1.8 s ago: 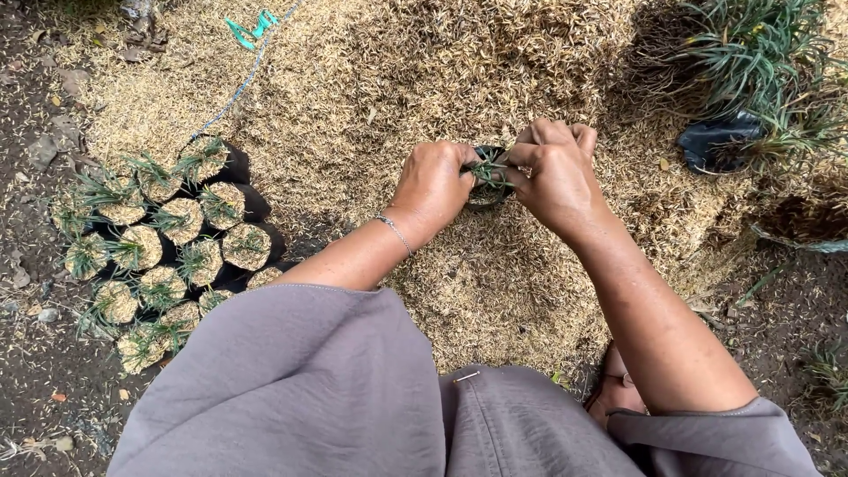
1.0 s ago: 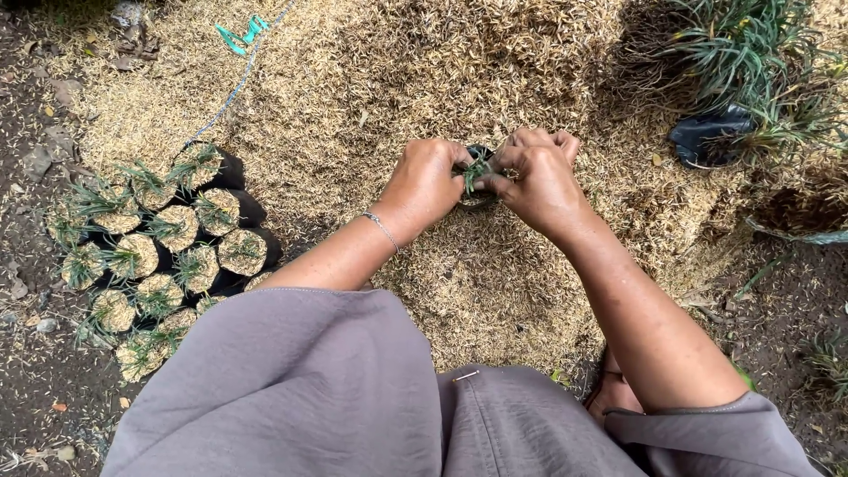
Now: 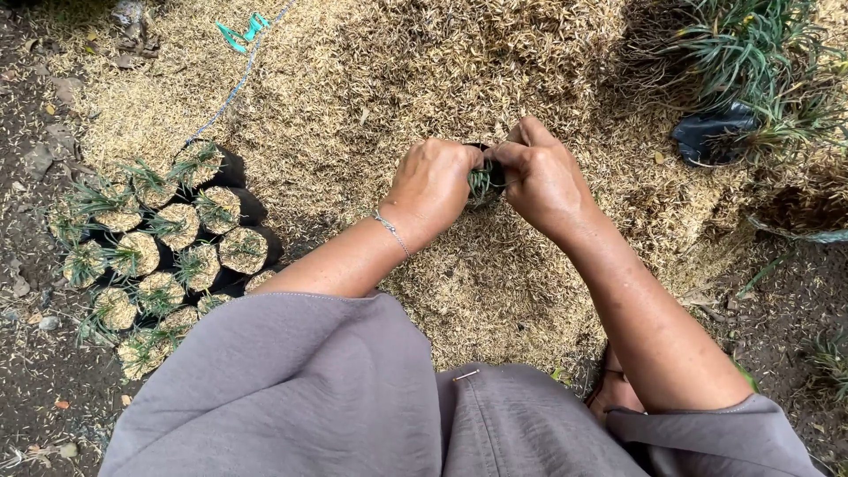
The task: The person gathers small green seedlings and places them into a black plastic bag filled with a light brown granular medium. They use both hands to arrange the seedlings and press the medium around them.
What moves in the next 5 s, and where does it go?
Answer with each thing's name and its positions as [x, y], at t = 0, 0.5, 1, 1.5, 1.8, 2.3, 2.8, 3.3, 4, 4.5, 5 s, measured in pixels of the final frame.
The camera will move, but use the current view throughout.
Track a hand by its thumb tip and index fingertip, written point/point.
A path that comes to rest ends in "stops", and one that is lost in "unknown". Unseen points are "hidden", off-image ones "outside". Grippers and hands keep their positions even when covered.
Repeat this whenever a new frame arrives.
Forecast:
left hand: [448, 163]/[471, 173] [450, 160]/[472, 178] [447, 161]/[472, 181] [442, 165]/[469, 177] [450, 165]/[471, 188] [443, 176]/[471, 184] [450, 169]/[475, 180] [452, 179]/[479, 179] [445, 186]/[475, 181] [442, 186]/[472, 179] [443, 172]/[471, 169]
right hand: [504, 163]/[484, 171] [501, 181]/[488, 186] [521, 181]/[508, 192] [517, 176]/[492, 161] [502, 158]/[499, 147] [455, 142]/[468, 146] [524, 212]/[520, 208] [535, 278]/[521, 258] [505, 189]/[498, 143] [502, 175]/[495, 167] [499, 155]/[486, 161]

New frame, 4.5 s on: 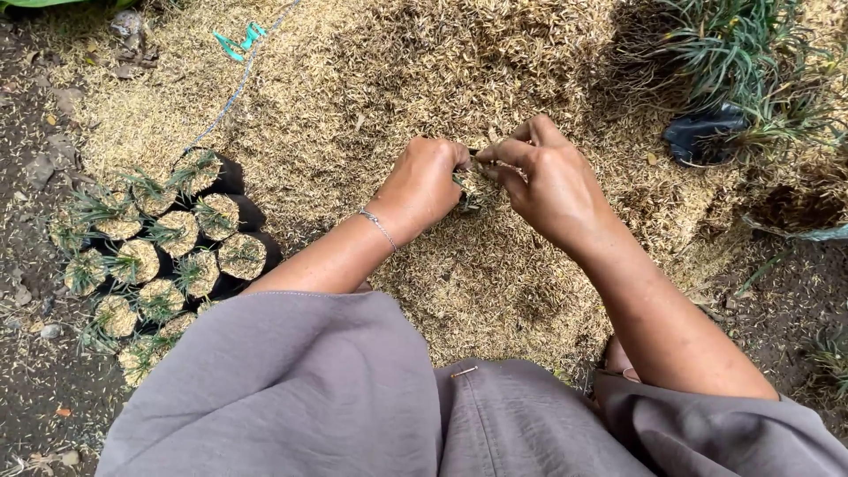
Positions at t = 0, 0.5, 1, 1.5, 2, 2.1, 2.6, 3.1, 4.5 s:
left hand: [436, 189]/[466, 182] [436, 176]/[464, 172] [440, 170]/[462, 175] [430, 181]/[464, 177] [432, 188]/[459, 184] [435, 189]/[462, 182] [441, 191]/[461, 189] [442, 181]/[459, 183] [440, 158]/[452, 163]
right hand: [494, 177]/[488, 169] [491, 158]/[479, 164] [509, 319]/[479, 273] [530, 266]/[525, 241] [500, 195]/[490, 154] [494, 188]/[483, 168] [499, 177]/[495, 177] [485, 155]/[482, 162] [483, 201]/[478, 202]

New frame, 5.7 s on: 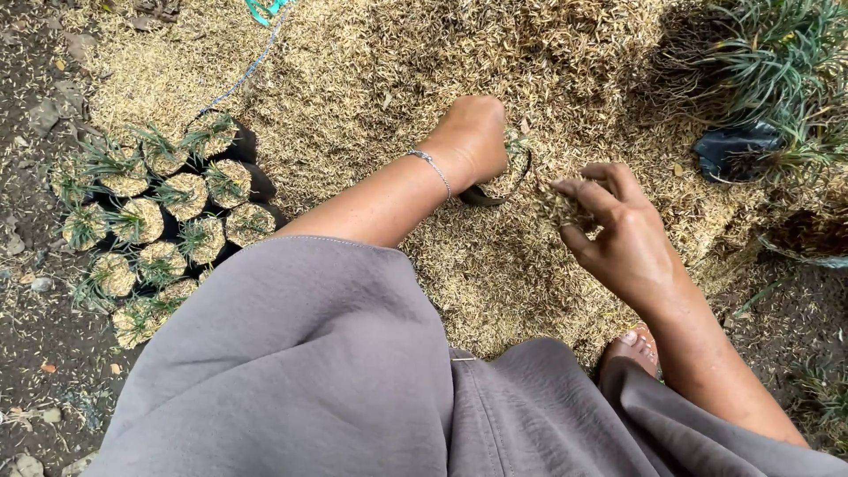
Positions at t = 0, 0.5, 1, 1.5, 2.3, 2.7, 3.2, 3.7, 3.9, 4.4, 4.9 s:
left hand: [482, 157]/[489, 160] [475, 159]/[491, 164] [500, 159]/[496, 144] [479, 142]/[493, 144] [472, 165]/[494, 163] [477, 164]/[495, 165] [475, 174]/[487, 154] [459, 163]/[471, 162] [463, 162]/[465, 142] [482, 193]/[480, 197] [498, 201]/[486, 202]
right hand: [565, 231]/[554, 191] [561, 219]/[550, 175] [524, 203]/[522, 147] [497, 189]/[498, 165] [538, 173]/[543, 154] [530, 162]/[522, 142] [530, 159]/[511, 166] [535, 183]/[528, 190] [523, 185]/[522, 179] [532, 202]/[526, 185] [512, 210]/[501, 213]

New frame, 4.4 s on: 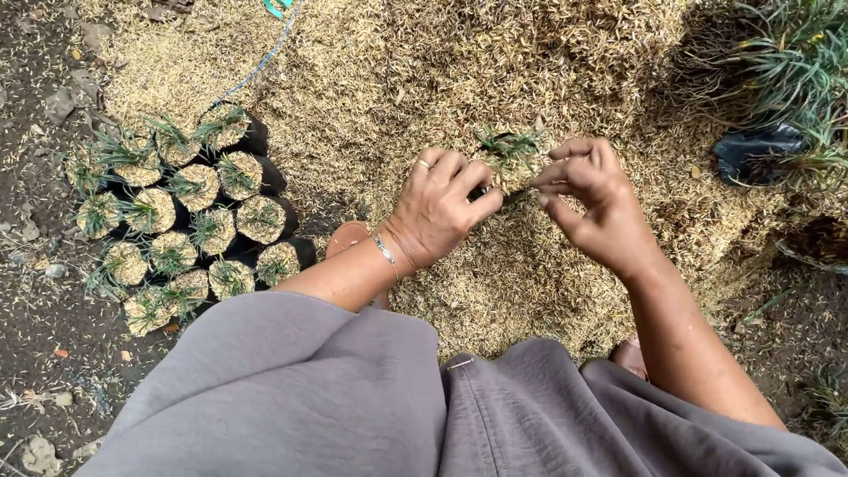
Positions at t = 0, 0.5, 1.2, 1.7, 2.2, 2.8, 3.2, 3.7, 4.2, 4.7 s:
black plastic bag with green seedlings: [506, 166] [512, 168] [523, 176] [534, 171] [526, 169] [513, 184] [510, 167] [508, 167] [507, 170] [505, 173]
left hand: [493, 190]/[491, 195] [509, 198]/[496, 199] [501, 189]/[494, 185] [519, 171]/[522, 169] [493, 174]/[501, 175] [478, 183]/[503, 164] [522, 227]/[505, 195] [493, 191]/[485, 178] [498, 194]/[493, 194] [493, 199]/[488, 202]
right hand: [543, 200]/[538, 183] [522, 208]/[511, 211] [504, 222]/[501, 202] [509, 211]/[522, 188] [506, 214]/[502, 200] [544, 187]/[544, 166] [546, 169]/[546, 180] [538, 200]/[528, 183] [524, 207]/[508, 209] [506, 193]/[520, 178]

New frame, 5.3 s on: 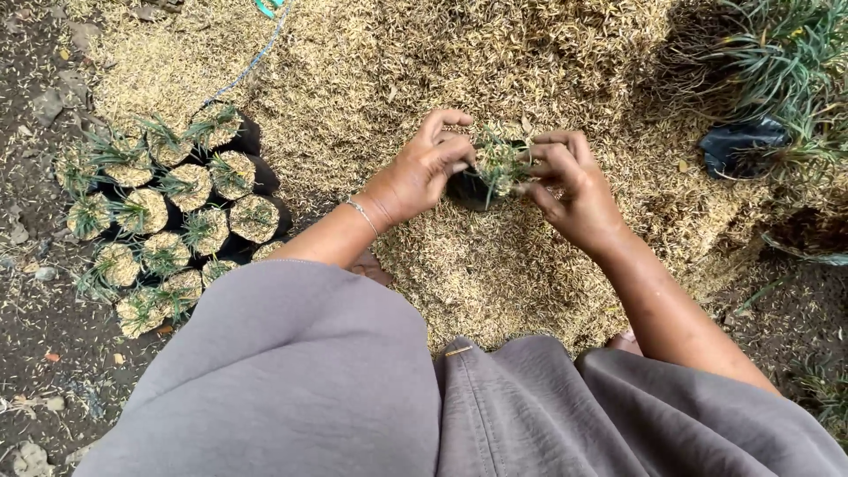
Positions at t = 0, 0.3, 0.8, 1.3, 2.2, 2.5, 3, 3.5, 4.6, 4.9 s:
left hand: [462, 162]/[465, 168] [477, 204]/[472, 181] [480, 183]/[474, 184] [479, 191]/[472, 194] [473, 200]/[470, 139] [478, 185]/[462, 150] [482, 177]/[485, 164] [484, 170]/[483, 162] [490, 177]/[491, 166] [484, 179]/[490, 169]
right hand: [521, 187]/[524, 161] [517, 175]/[523, 174] [505, 211]/[503, 200] [512, 202]/[499, 207] [503, 192]/[499, 189] [512, 174]/[517, 159] [506, 168]/[515, 156] [497, 254]/[497, 244] [511, 208]/[504, 170] [506, 200]/[503, 198]

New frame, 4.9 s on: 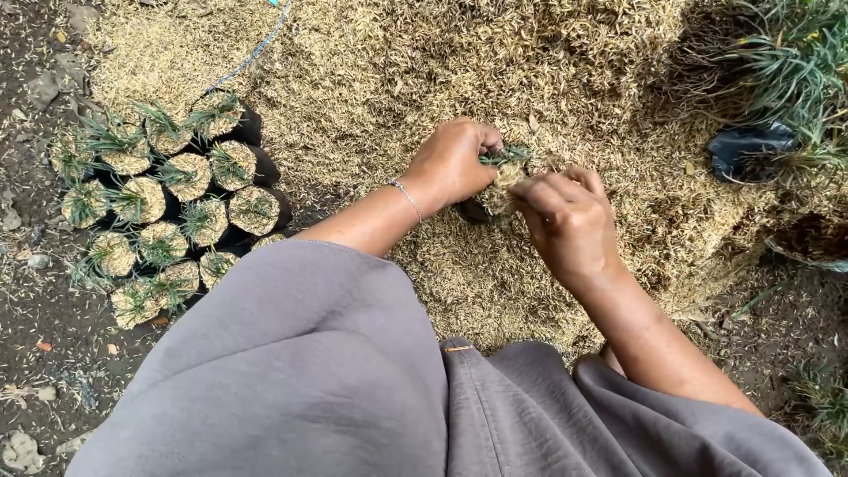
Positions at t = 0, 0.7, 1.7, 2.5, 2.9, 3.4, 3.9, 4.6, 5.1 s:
black plastic bag with green seedlings: [500, 183] [494, 186] [493, 191] [497, 193] [497, 177] [499, 184] [494, 192] [489, 219] [489, 228]
left hand: [492, 177]/[498, 167] [483, 179]/[476, 155] [474, 210]/[465, 208] [494, 222]/[482, 220] [484, 195]/[481, 198] [491, 208]/[480, 210] [456, 198]/[460, 195] [487, 197]/[502, 191] [484, 200]/[492, 202]
right hand: [514, 199]/[512, 197] [511, 204]/[514, 210] [487, 233]/[482, 223] [516, 223]/[509, 211] [508, 200]/[517, 199] [518, 214]/[519, 178] [524, 211]/[529, 210] [521, 224]/[505, 209] [520, 243]/[489, 219]

